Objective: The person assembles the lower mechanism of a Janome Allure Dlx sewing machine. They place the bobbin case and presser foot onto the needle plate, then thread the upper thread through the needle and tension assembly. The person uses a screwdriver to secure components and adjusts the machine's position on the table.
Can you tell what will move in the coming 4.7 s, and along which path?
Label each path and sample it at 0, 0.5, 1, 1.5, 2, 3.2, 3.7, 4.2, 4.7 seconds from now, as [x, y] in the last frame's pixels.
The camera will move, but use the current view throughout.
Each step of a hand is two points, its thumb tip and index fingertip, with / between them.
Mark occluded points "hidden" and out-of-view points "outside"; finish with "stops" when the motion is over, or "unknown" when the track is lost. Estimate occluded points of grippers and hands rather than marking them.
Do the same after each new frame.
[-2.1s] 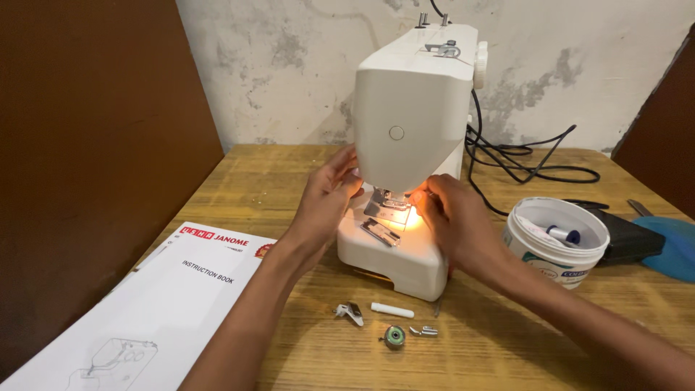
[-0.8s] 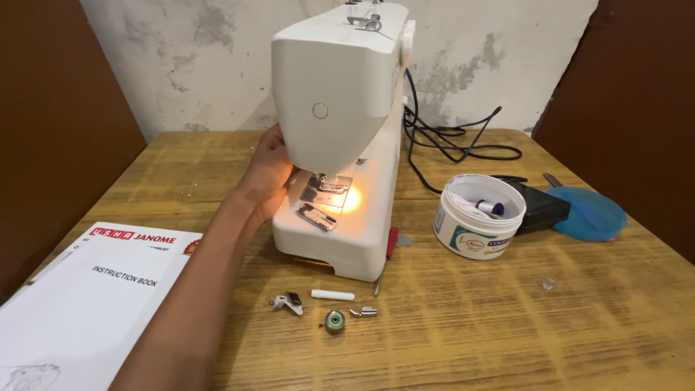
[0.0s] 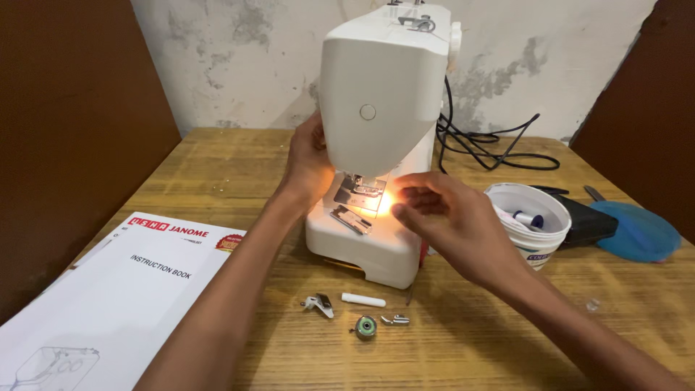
left hand: [352, 141]/[352, 129] [356, 143]/[357, 127] [355, 135]/[358, 126] [358, 135]/[354, 129] [342, 140]/[343, 144] [337, 160]/[351, 155] [329, 175]/[328, 174] [342, 182]/[342, 181] [344, 180]/[343, 177]
right hand: [398, 210]/[403, 188] [373, 201]/[383, 183] [373, 200]/[380, 186] [373, 200]/[381, 188] [374, 200]/[380, 187] [385, 202]/[385, 187] [385, 206]/[387, 191] [388, 207]/[387, 188] [389, 207]/[393, 187]

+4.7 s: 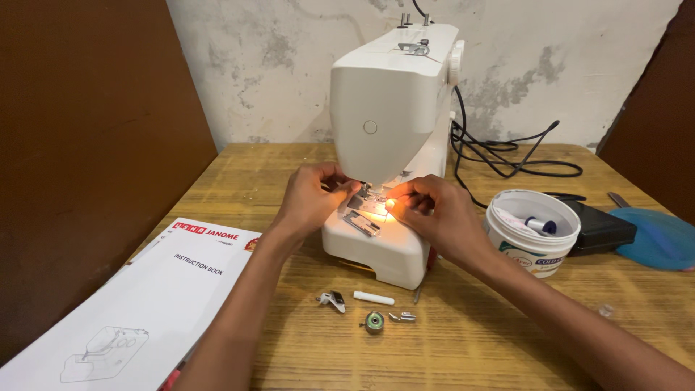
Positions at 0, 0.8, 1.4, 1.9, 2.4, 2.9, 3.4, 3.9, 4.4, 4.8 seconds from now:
left hand: [356, 187]/[356, 184] [352, 186]/[350, 177] [346, 141]/[356, 127] [344, 124]/[360, 131] [342, 117]/[363, 115] [344, 134]/[358, 140] [361, 168]/[364, 160] [356, 161]/[362, 157] [345, 155]/[344, 153] [353, 158]/[353, 154]

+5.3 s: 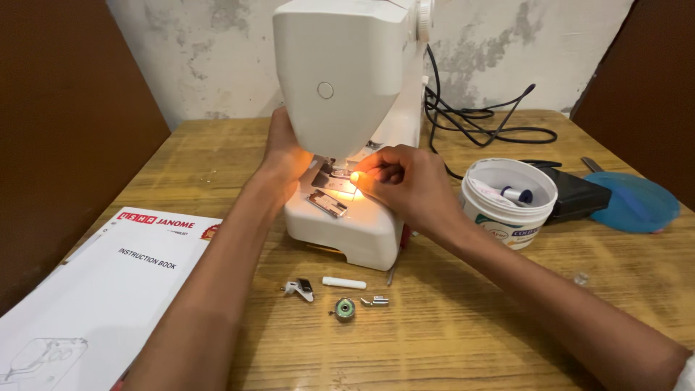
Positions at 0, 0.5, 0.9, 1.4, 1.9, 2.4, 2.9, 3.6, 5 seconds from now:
left hand: [319, 126]/[323, 129] [321, 118]/[326, 121] [332, 122]/[329, 119] [329, 127]/[328, 125] [316, 162]/[322, 154] [317, 166]/[320, 162] stops

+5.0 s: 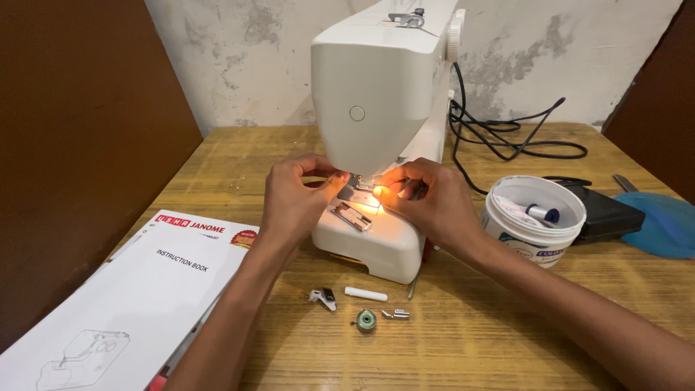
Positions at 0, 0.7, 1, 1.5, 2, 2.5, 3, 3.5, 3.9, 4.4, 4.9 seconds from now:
small metal presser foot: [367, 186] [367, 187] [369, 187] [382, 180] [386, 176] [394, 170] [397, 166] [400, 163] [400, 163] [403, 161] hidden
right hand: [383, 199]/[388, 182] [381, 198]/[387, 181] [383, 200]/[390, 182] [393, 190]/[399, 176] [391, 179]/[401, 169] [399, 173]/[408, 165] [400, 169]/[410, 165] [399, 163]/[413, 159] [398, 164]/[412, 156] [402, 163]/[417, 148] [399, 158]/[415, 152]

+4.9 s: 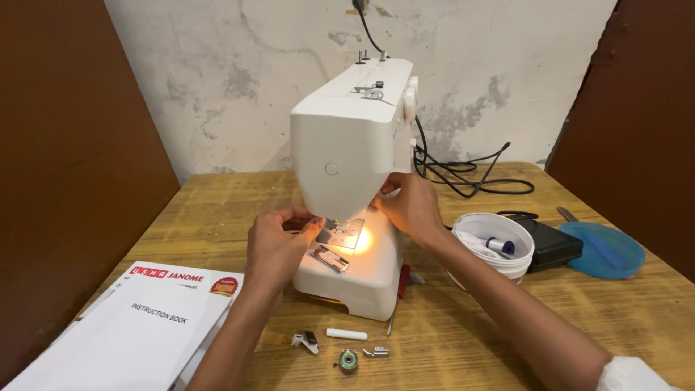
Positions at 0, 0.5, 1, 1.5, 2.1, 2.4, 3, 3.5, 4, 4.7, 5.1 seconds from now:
long rectangular buttonhole foot: [329, 258] [329, 258] [329, 258] [329, 258] [329, 258] [329, 258] [329, 258] [329, 258] [330, 260] [338, 248] [338, 240]
left hand: [319, 223]/[317, 222] [318, 222]/[317, 220] [307, 221]/[310, 220] [310, 219]/[319, 224] [309, 219]/[317, 215] [307, 218]/[316, 220] [308, 220]/[305, 220] [319, 236]/[313, 233] [317, 231]/[311, 226] [319, 234]/[314, 232] [325, 250]/[320, 237]
right hand: [371, 201]/[386, 194] [375, 186]/[388, 184] [405, 181]/[403, 181] [405, 183]/[403, 183] [391, 186]/[410, 156] [392, 186]/[411, 153] [386, 208]/[395, 209] [343, 280]/[366, 254] [340, 270]/[359, 255] [349, 260]/[369, 255] [354, 254]/[373, 242]

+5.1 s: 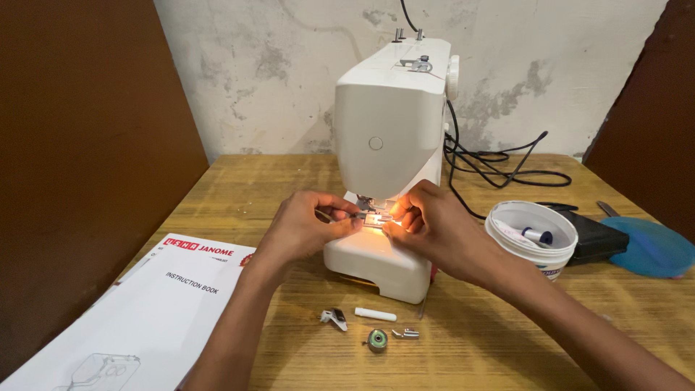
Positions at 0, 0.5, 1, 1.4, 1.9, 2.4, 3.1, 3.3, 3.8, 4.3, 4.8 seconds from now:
left hand: [359, 228]/[353, 215] [359, 218]/[350, 212] [359, 215]/[351, 212] [358, 214]/[350, 210] [356, 207]/[350, 200] stops
right hand: [389, 232]/[408, 222] [390, 230]/[397, 213] [399, 228]/[397, 201] [385, 227]/[389, 189] [390, 226]/[389, 195] [392, 228]/[391, 191] [396, 223]/[401, 198] stops

